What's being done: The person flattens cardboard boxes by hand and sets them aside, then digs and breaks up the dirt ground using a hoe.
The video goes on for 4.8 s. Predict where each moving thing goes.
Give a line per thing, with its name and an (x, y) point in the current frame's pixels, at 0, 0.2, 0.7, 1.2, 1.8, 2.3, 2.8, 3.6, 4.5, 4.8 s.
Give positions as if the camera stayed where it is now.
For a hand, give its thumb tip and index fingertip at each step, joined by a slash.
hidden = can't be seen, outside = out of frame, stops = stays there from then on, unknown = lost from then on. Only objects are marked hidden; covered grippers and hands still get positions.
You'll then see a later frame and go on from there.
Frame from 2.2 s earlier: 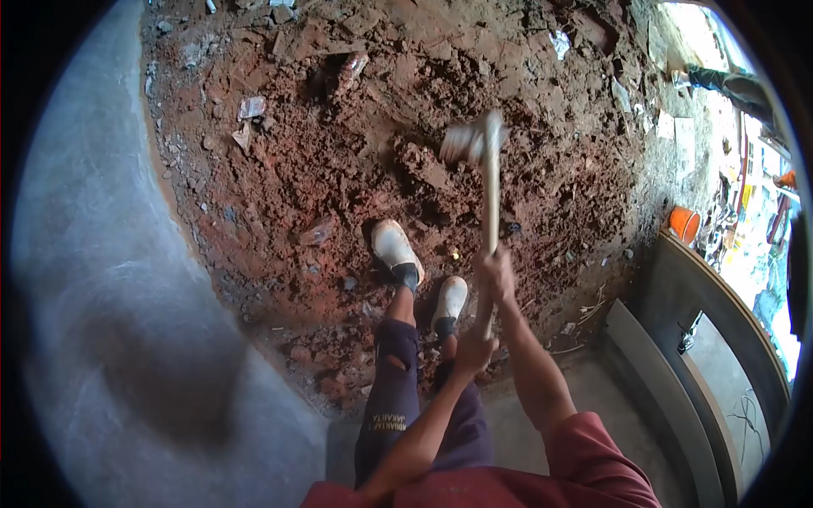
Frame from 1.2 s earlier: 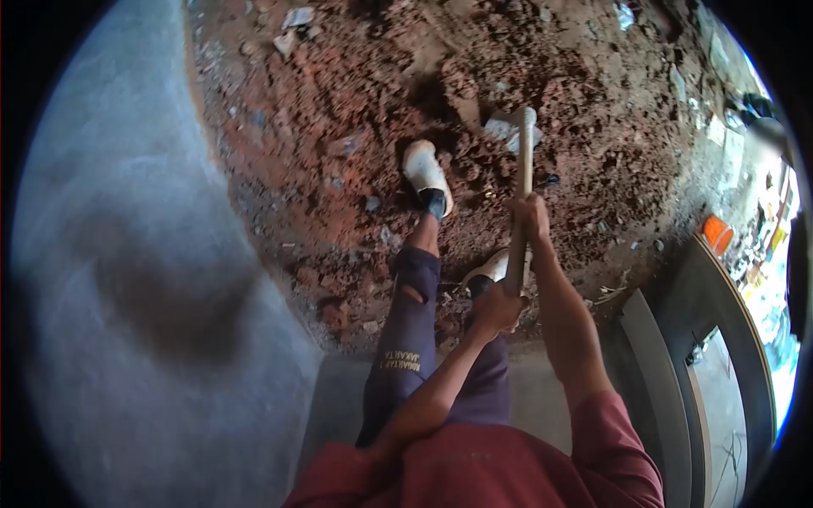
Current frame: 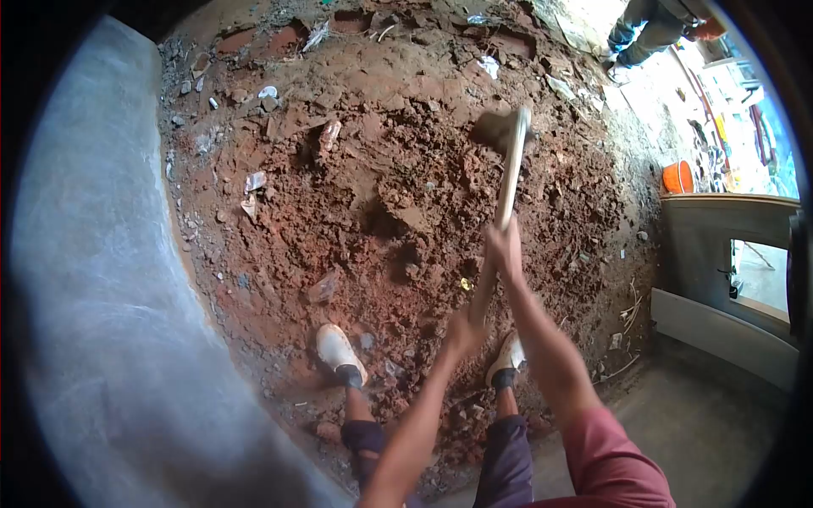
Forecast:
wooden-handled hoe: (506, 201) (492, 162) (477, 247) (468, 278) (418, 296) (494, 246) (509, 190) (548, 195) (514, 261) (492, 361)
left hand: (487, 323)/(478, 313) (498, 257)/(495, 259) (486, 376)/(481, 375) (480, 414)/(474, 413) (462, 410)/(457, 410) (499, 368)/(492, 363) (526, 303)/(522, 304) (526, 323)/(519, 319) (510, 377)/(505, 373) (489, 473)/(482, 469)
right hand: (488, 229)/(499, 221) (483, 178)/(498, 175) (468, 266)/(475, 260) (455, 309)/(468, 294) (418, 325)/(422, 322) (484, 286)/(493, 267) (502, 204)/(509, 204) (532, 209)/(537, 207) (503, 273)/(506, 272) (481, 375)/(486, 372)

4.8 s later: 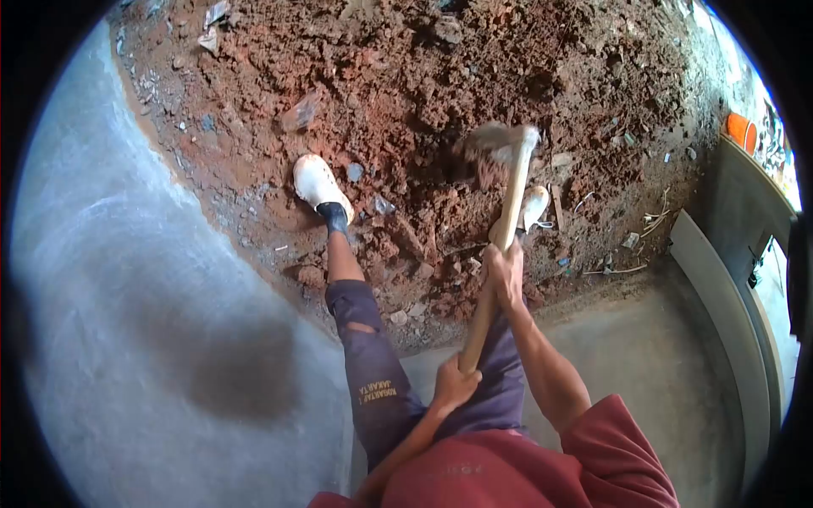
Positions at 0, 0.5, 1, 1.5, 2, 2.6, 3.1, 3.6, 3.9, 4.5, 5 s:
wooden-handled hoe: (508, 226) (493, 5) (444, 195) (505, 165) (494, 173) (464, 308) (495, 248) (440, 351) (472, 277) (477, 306) (438, 348)
left hand: (479, 366)/(472, 357) (491, 174)/(482, 172) (459, 347)/(454, 340) (489, 322)/(485, 312) (486, 306)/(484, 292) (461, 412)/(455, 408) (465, 362)/(461, 354) (447, 440)/(442, 434) (450, 385)/(445, 374) (455, 405)/(450, 395) (437, 437)/(432, 429)
right hand: (492, 242)/(498, 237) (478, 23)/(490, 23) (436, 218)/(448, 208) (490, 187)/(498, 189) (487, 178)/(493, 186) (453, 325)/(463, 319) (478, 267)/(485, 259) (434, 360)/(438, 355) (456, 296)/(460, 288) (461, 327)/(463, 322) (431, 360)/(434, 359)

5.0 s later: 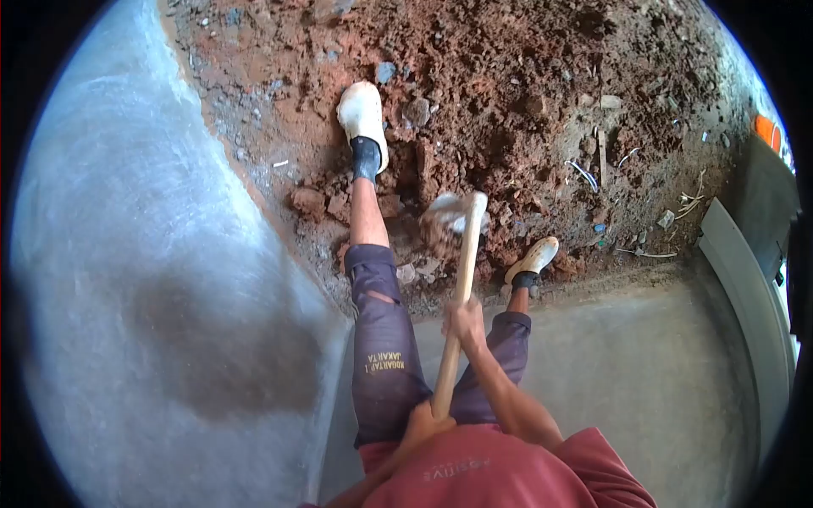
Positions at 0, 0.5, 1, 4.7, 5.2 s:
wooden-handled hoe: (464, 286) (581, 137) (496, 282) hidden (629, 298)
left hand: (450, 415)/(442, 403) (524, 274)/(515, 261) (462, 411)/(450, 398) unknown
right hand: (452, 301)/(456, 301) (559, 150)/(555, 157) (481, 291)/(481, 292) unknown

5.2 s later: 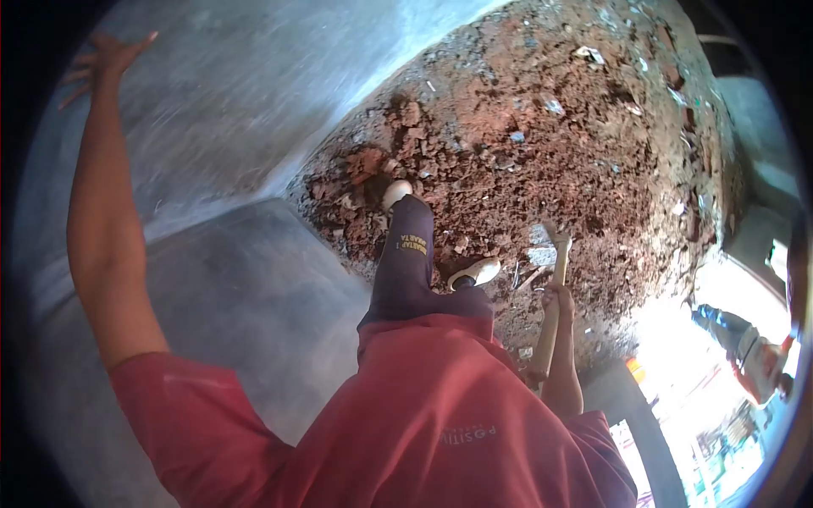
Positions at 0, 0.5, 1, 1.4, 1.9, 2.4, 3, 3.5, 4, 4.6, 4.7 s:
wooden-handled hoe: (558, 282) (558, 328) (542, 379) (523, 393) (535, 403) (531, 442) (569, 424) (644, 420) (663, 337) (654, 227) (627, 249)
right hand: (550, 278)/(551, 282) (553, 321)/(554, 325) (546, 378)/(543, 377) (533, 391)/(530, 388) (543, 407)/(545, 402) (538, 444)/(535, 439) (573, 423)/(572, 423) (649, 419)/(643, 417) (652, 331)/(648, 333) (650, 238)/(645, 238) (622, 255)/(621, 256)

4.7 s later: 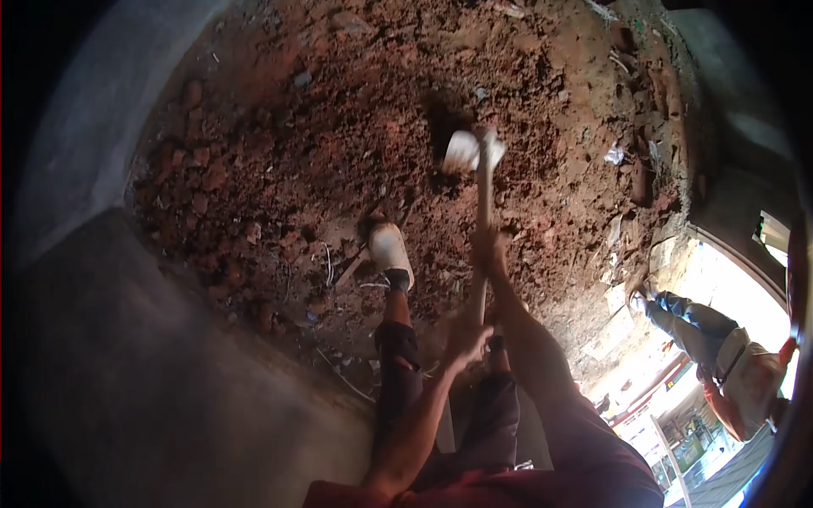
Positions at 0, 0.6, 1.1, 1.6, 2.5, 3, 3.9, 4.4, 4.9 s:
wooden-handled hoe: (484, 213) (483, 245) (520, 216) (486, 240) (533, 227) (552, 247) (546, 219) (500, 267) (505, 328)
left hand: (490, 326)/(484, 316) (491, 354)/(486, 341) (133, 50)/(144, 38) (492, 354)/(482, 359) (521, 355)/(516, 346) (539, 362)/(530, 372) (515, 319)/(504, 324) (464, 404)/(456, 405) (455, 448)/(452, 443)
right hand: (475, 225)/(478, 228) (474, 263)/(481, 264) (509, 232)/(513, 233) (474, 264)/(481, 265) (521, 259)/(523, 258) (538, 276)/(543, 272) (532, 235)/(525, 242) (478, 308)/(479, 304) (474, 376)/(480, 374)

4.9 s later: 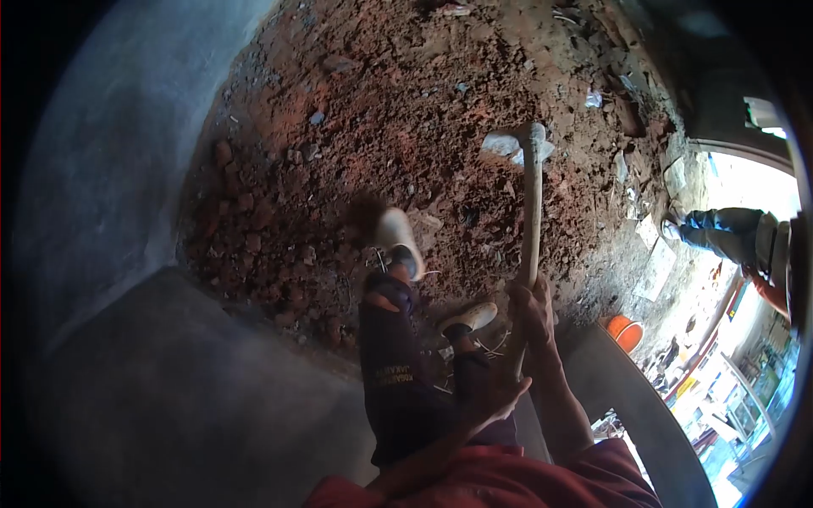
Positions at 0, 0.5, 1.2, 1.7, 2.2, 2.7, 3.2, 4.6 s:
wooden-handled hoe: (531, 241) (447, 190) (426, 236) (428, 228) (430, 204) (454, 199) (447, 234) (420, 209)
left hand: (525, 374)/(522, 375) (434, 282)/(429, 288) (420, 338)/(412, 344) (421, 326)/(412, 332) (409, 302)/(403, 308) (418, 305)/(407, 314) (418, 338)/(410, 341) (376, 307)/(368, 308)
right hand: (515, 278)/(521, 279) (436, 206)/(437, 212) (416, 263)/(421, 264) (419, 244)/(421, 249) (415, 218)/(416, 223) (431, 218)/(432, 223) (426, 258)/(429, 262) (393, 233)/(394, 237)

